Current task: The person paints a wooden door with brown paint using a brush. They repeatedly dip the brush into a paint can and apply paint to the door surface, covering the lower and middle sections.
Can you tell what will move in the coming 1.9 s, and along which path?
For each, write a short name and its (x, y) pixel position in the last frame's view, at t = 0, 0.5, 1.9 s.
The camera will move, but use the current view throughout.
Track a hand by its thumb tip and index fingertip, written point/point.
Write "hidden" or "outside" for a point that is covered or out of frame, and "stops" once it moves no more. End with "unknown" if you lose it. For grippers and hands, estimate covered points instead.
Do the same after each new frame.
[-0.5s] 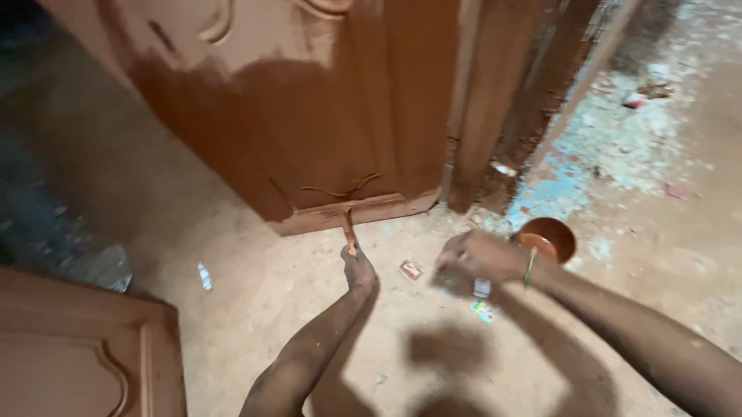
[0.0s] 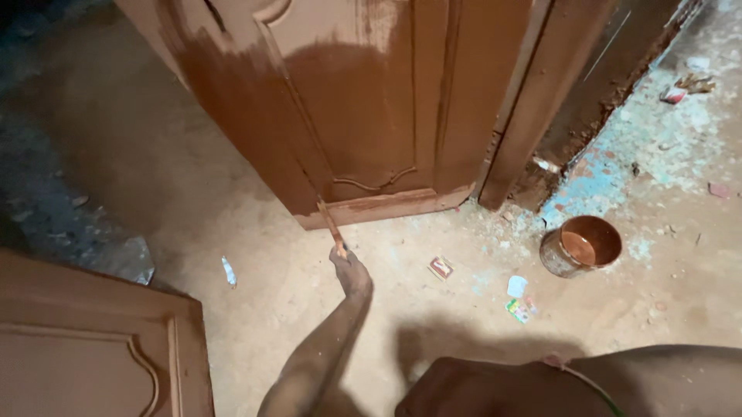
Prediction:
wooden-handled paintbrush: (333, 229) (326, 232) (316, 236)
left hand: (345, 248)/(332, 241) (341, 251)/(331, 244) (333, 242)/(320, 232)
right hand: outside outside/(407, 404) (464, 223)/(458, 179)

